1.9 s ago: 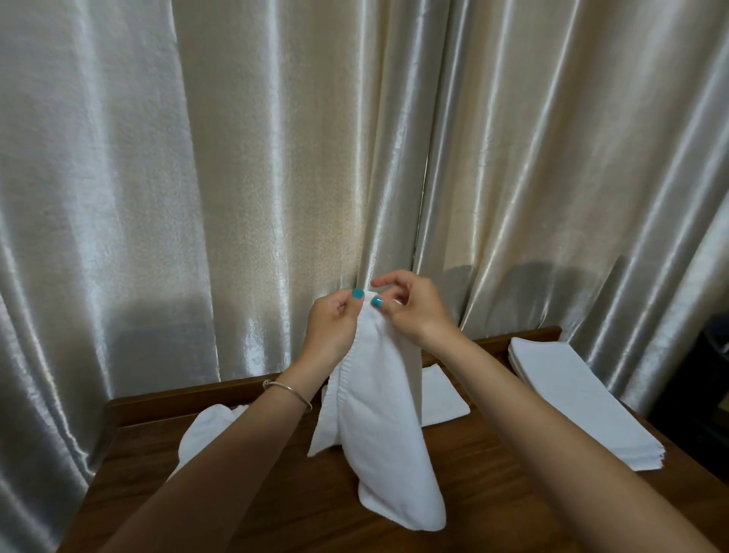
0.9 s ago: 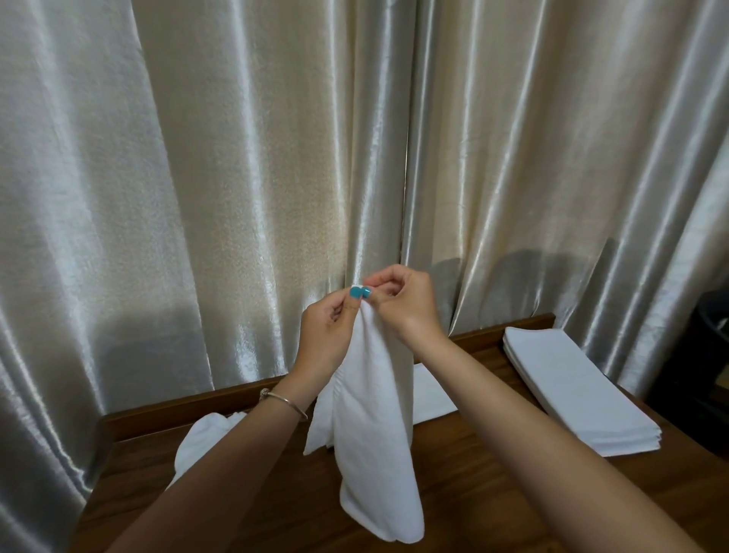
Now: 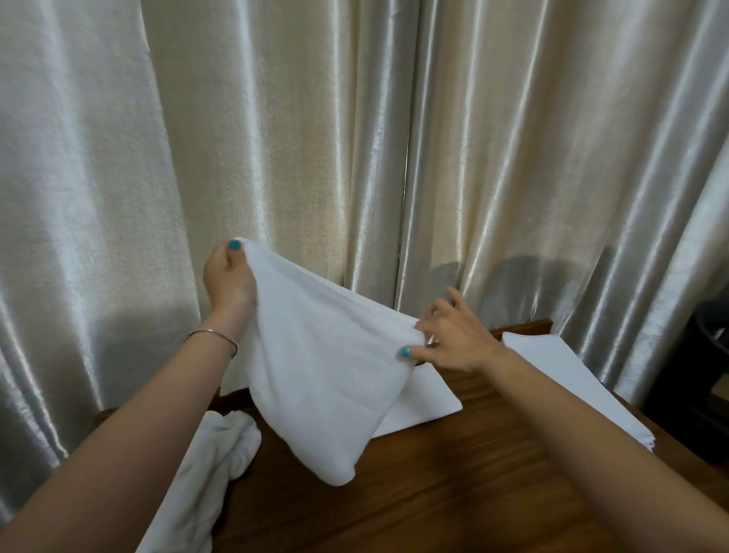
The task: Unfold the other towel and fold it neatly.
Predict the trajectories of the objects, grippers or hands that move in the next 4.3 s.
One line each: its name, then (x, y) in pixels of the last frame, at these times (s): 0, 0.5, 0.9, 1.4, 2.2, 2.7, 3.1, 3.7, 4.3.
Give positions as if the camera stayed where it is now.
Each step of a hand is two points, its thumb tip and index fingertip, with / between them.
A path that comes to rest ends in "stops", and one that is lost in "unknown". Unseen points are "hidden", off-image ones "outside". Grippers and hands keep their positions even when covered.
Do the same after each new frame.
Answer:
white hand towel: (325, 359) (345, 355) (364, 377) (424, 406) (396, 461) (406, 460) (385, 457) (393, 450) (398, 449)
left hand: (233, 248)/(246, 260) (230, 275)/(239, 291) (240, 309)/(256, 326) (292, 347)/(303, 364) (306, 406)/(302, 405) (394, 413)/(396, 392) (473, 439)/(462, 413) stops
right hand: (402, 350)/(423, 342) (438, 290)/(436, 281) (457, 299)/(461, 289) (512, 301)/(507, 305) (438, 375)/(438, 362) (431, 416)/(429, 386) (472, 468)/(466, 445) (517, 510)/(510, 504) (508, 498)/(510, 486)

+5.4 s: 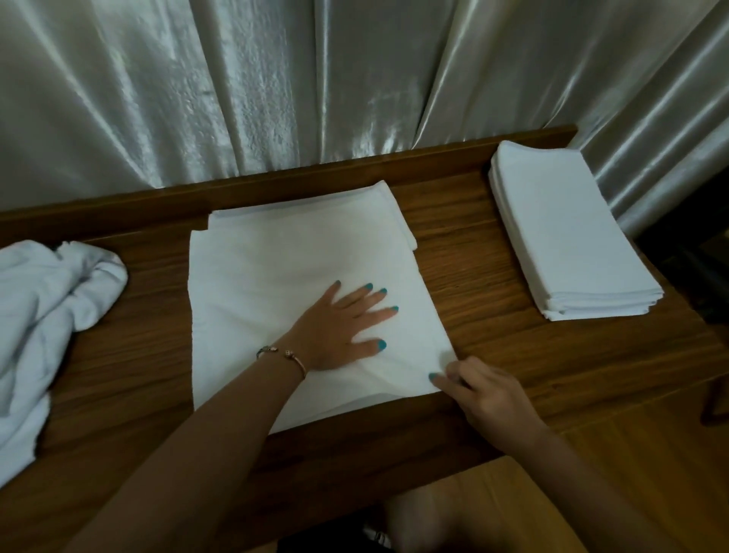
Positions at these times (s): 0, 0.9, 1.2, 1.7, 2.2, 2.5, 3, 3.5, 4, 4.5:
white hand towel: (313, 306) (322, 316) (315, 317) (315, 315) (312, 316) (311, 318) (310, 316) (306, 318) (307, 322) (294, 265)
left hand: (380, 336)/(394, 304) (293, 318)/(305, 285) (291, 314)/(304, 287) (202, 284)/(197, 296) (208, 317)/(193, 344) (215, 321)/(199, 341) (196, 319)/(181, 334) (192, 311)/(194, 330) (217, 379)/(207, 383) (158, 294)/(180, 293)
right hand: (460, 387)/(437, 371) (250, 420)/(254, 411) (224, 409)/(232, 398) (218, 408)/(230, 405) (210, 406)/(221, 396) (208, 407)/(220, 398) (197, 440)/(194, 431) (376, 334)/(395, 304) (413, 350)/(436, 308) (440, 256)/(414, 261)

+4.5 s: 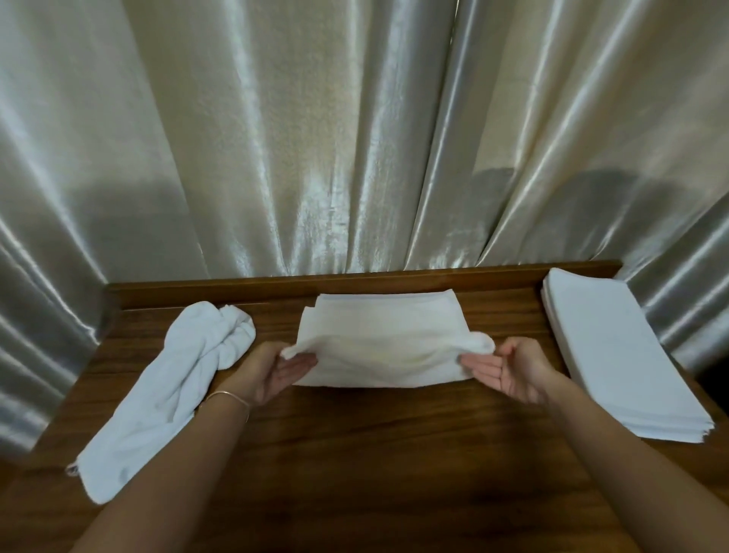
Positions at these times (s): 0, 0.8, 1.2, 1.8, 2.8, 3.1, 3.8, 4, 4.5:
white hand towel: (385, 345) (375, 327) (378, 329) (381, 320) (386, 310) (391, 310) (396, 318) stops
left hand: (294, 351)/(305, 353) (309, 310)/(306, 326) (324, 314)/(315, 331) (321, 320)/(307, 332) (324, 316)/(311, 311) (399, 299)/(370, 285) (394, 308)/(366, 296) (391, 307)/(364, 293) (387, 307)/(362, 288)
right hand: (496, 355)/(474, 356) (448, 310)/(456, 320) (441, 312)/(463, 329) (442, 298)/(445, 305) (451, 298)/(465, 299) (403, 299)/(448, 285) (408, 302)/(454, 296) (409, 300)/(456, 291) (414, 300)/(456, 288)

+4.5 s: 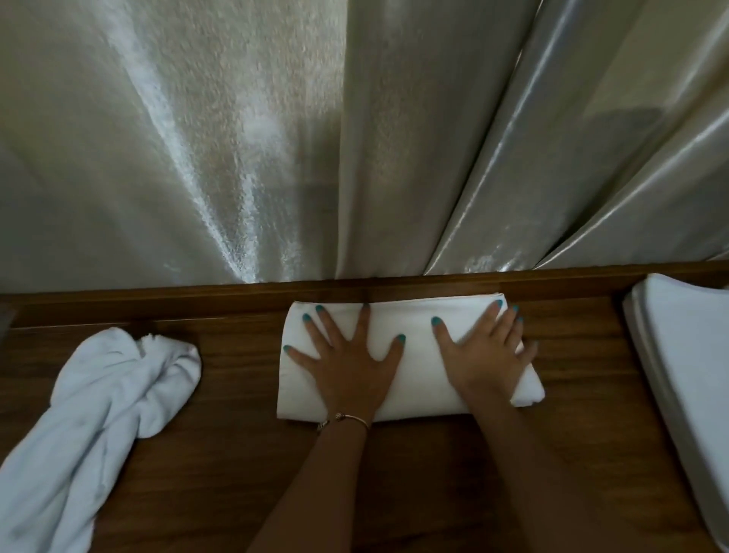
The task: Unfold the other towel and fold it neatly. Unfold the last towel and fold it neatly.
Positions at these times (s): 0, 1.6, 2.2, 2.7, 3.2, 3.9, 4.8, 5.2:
white towel with loose threads: (91, 433) (52, 259) (264, 424) (182, 497) (244, 489) (132, 372) (263, 391) (299, 356)
right hand: (439, 321)/(502, 303) outside unknown

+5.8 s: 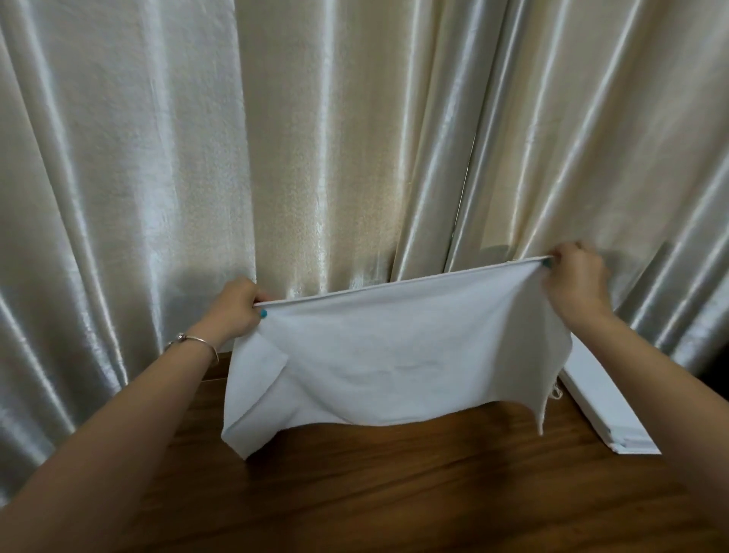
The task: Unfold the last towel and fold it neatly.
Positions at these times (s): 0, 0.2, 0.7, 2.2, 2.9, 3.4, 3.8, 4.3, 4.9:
white towel with loose threads: (399, 348) (405, 349) (434, 345) (394, 407) (410, 409) (400, 398) (392, 393) (343, 370) (316, 388)
left hand: (261, 314)/(267, 317) (242, 329)/(258, 332) (265, 312)/(255, 329) (376, 288)/(388, 289) (392, 295)/(412, 287) (407, 279)/(412, 286) (382, 268)/(400, 283) (326, 219)/(335, 247) (260, 224)/(267, 241)
right hand: (563, 268)/(554, 258) (577, 252)/(575, 249) (611, 243)/(605, 256) (392, 285)/(409, 295) (393, 279)/(402, 275) (393, 276)/(414, 280) (382, 280)/(400, 284) (379, 366)/(388, 365) (389, 400)/(407, 393)

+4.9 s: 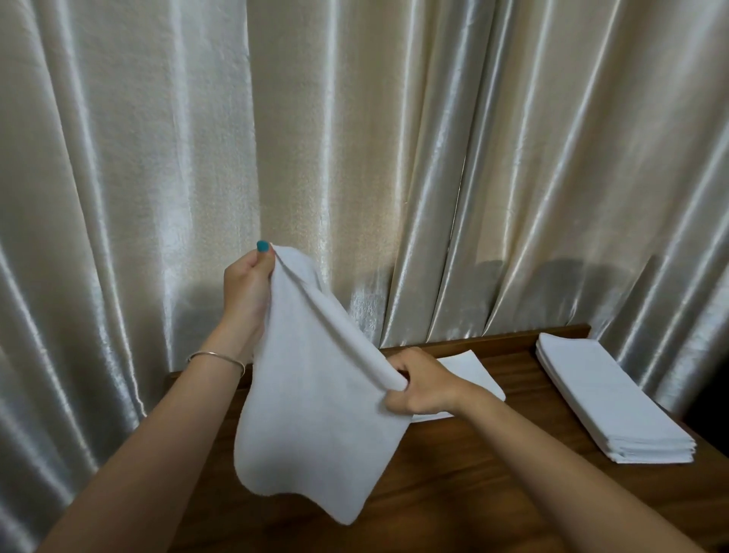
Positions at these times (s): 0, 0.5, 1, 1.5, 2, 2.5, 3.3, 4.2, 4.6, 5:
white towel with loose threads: (319, 388) (325, 383) (334, 404) (331, 375) (342, 372) (338, 366) (321, 367) (237, 343) (253, 406) (269, 493)
left hand: (270, 239)/(275, 254) (272, 244)/(292, 254) (261, 263)/(278, 269) (277, 261)/(296, 273) (284, 254)/(300, 260) (274, 261)/(286, 272) (218, 284)/(231, 301) (134, 301)/(148, 308) (150, 431)/(166, 434) outside
right hand: (387, 401)/(404, 393) (369, 426)/(358, 397) (382, 371)/(392, 381) (439, 352)/(442, 358) (451, 338)/(450, 334) (455, 349)/(452, 353) (418, 312)/(423, 308) (336, 282)/(337, 278) (357, 380)/(352, 374) (394, 493)/(390, 491)

